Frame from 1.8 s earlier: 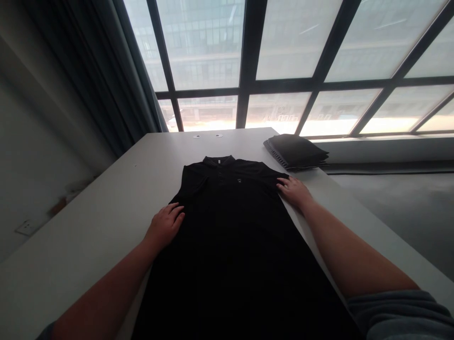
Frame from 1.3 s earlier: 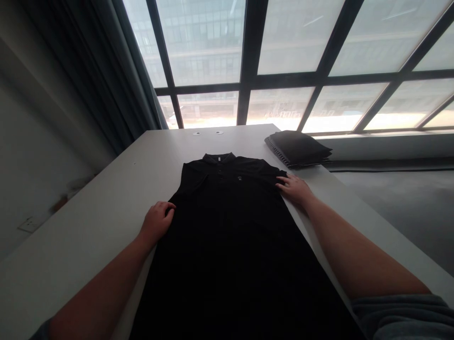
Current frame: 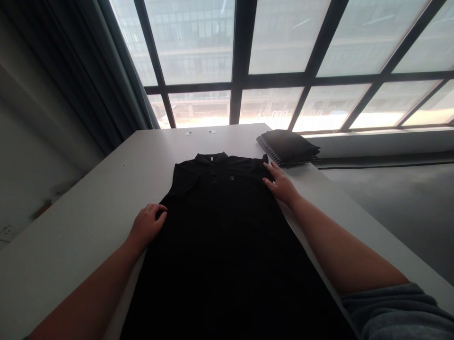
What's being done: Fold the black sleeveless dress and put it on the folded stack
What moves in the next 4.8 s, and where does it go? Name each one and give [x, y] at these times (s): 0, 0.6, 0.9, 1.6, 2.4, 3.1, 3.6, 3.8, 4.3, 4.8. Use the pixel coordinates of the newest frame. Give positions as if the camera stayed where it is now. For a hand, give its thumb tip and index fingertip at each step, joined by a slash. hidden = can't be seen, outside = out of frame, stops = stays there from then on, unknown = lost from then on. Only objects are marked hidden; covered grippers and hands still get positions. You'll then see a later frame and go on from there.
left hand: [165, 212]/[166, 211] [165, 213]/[166, 211] [165, 213]/[166, 211] [165, 213]/[166, 211] [165, 214]/[165, 211] [165, 213]/[165, 211] [165, 213]/[165, 211] [165, 213]/[165, 211] [165, 213]/[165, 211] [186, 233]/[193, 216]
right hand: [264, 179]/[264, 165] [261, 182]/[262, 178] [256, 183]/[256, 168] [250, 194]/[244, 181] [267, 187]/[264, 186] [269, 187]/[264, 189] [267, 188]/[261, 190] [265, 188]/[262, 190] [262, 189]/[261, 188] [246, 212]/[239, 198]

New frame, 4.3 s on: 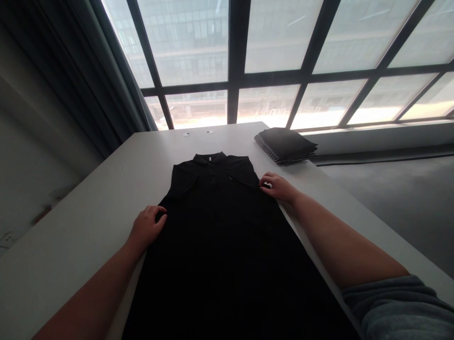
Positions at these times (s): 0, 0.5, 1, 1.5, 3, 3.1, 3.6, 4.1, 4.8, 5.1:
black collared garment: [221, 236] [220, 240] [220, 247] [221, 254] [224, 263] [224, 265] [225, 271] [224, 275] [223, 274] [221, 273]
left hand: [165, 215]/[165, 212] [186, 234]/[192, 217] [186, 244]/[189, 222] [176, 290]/[180, 262] [135, 334]/[144, 298] [134, 339]/[143, 303] outside/[133, 314] outside/[128, 323] outside/[126, 331] outside/[124, 331]
right hand: [261, 187]/[260, 187] [246, 211]/[239, 197] [258, 246]/[248, 223] [273, 294]/[260, 256] [323, 327]/[304, 285] [327, 324]/[307, 287] [352, 326]/[335, 314] [345, 323]/outside [343, 319]/[350, 336] [341, 318]/[350, 336]

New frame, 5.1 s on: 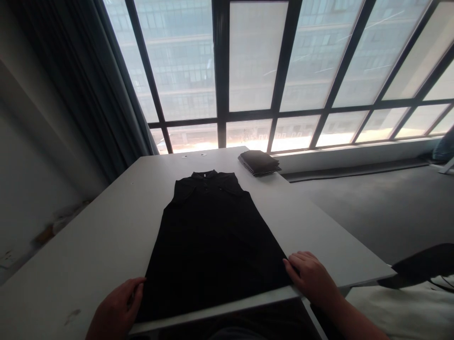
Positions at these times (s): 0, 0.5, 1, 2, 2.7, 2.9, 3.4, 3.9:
black collared garment: [211, 240] [211, 240] [211, 239] [206, 237] [200, 239] [199, 241] [207, 234] [218, 232]
left hand: [142, 287]/[145, 282] [142, 288]/[145, 282] [147, 285]/[143, 293] [141, 302]/[140, 312] [138, 310]/[139, 315] [137, 306]/[140, 307] [147, 301]/[151, 303] [187, 285]/[195, 271]
right hand: [283, 259]/[291, 272] [283, 260]/[291, 272] [277, 253]/[284, 263] [189, 192]/[190, 193] [174, 196]/[171, 189] [173, 194]/[173, 192] [184, 177]/[187, 179] [198, 187]/[201, 182]

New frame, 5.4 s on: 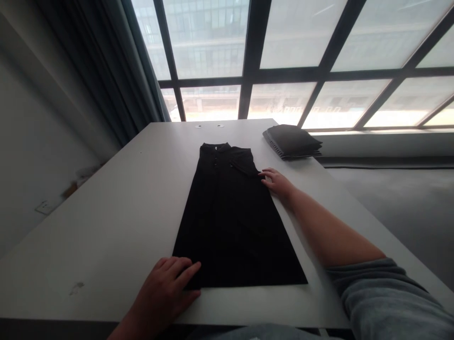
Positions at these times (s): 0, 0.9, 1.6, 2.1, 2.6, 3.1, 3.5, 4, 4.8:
left hand: [193, 281]/[200, 265] [197, 274]/[203, 274] [203, 270]/[211, 250] [221, 218]/[221, 202] [221, 216]/[216, 200] [220, 217]/[216, 203] [222, 217]/[216, 202] [220, 215]/[215, 201] [278, 252]/[286, 247]
right hand: [263, 181]/[259, 176] [215, 184]/[211, 178] [213, 193]/[211, 181] [211, 183]/[211, 175] [213, 153]/[211, 149] [209, 149]/[207, 150] [197, 157]/[199, 151] [215, 147]/[220, 141] [252, 153]/[248, 150]

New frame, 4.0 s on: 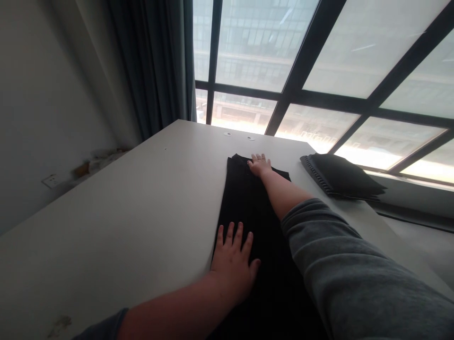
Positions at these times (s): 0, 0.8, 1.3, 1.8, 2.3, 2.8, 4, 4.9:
black collared garment: [254, 230] [263, 241] [267, 243] [259, 243] [252, 236] [252, 234] [252, 236] [253, 241]
left hand: [263, 259]/[251, 233] outside outside outside outside outside [261, 337]/[270, 278] [240, 269]/[239, 241]
right hand: [248, 161]/[252, 155] [291, 179]/[285, 174] [293, 177]/[286, 172] [272, 162]/[266, 160] [257, 173]/[260, 169] [260, 168]/[260, 168] [253, 197]/[255, 184] [258, 304]/[253, 260]

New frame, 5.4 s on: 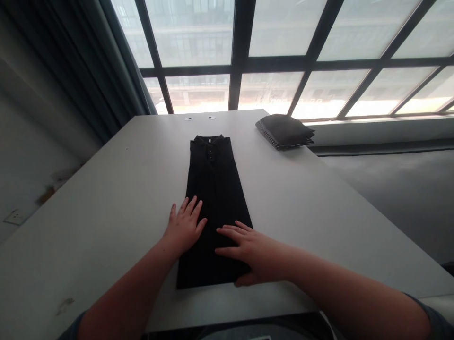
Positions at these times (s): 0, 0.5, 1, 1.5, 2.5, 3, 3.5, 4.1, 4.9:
black collared garment: [215, 201] [216, 202] [216, 203] [216, 206] [217, 206] [216, 205] [215, 206] [219, 196] [216, 190]
left hand: [203, 218]/[204, 202] [210, 225]/[218, 214] [216, 206]/[218, 198] [215, 166]/[212, 168] [215, 220]/[219, 201] [178, 277]/[205, 262] [174, 262]/[197, 254] [193, 206]/[197, 204] [203, 204]/[202, 193]
right hand: [237, 290]/[214, 252] [228, 282]/[231, 280] [233, 306]/[219, 290] [233, 304]/[219, 289] [232, 263]/[218, 246] [245, 277]/[223, 266] [258, 255]/[240, 255] [247, 199]/[239, 198] [232, 200]/[229, 186]

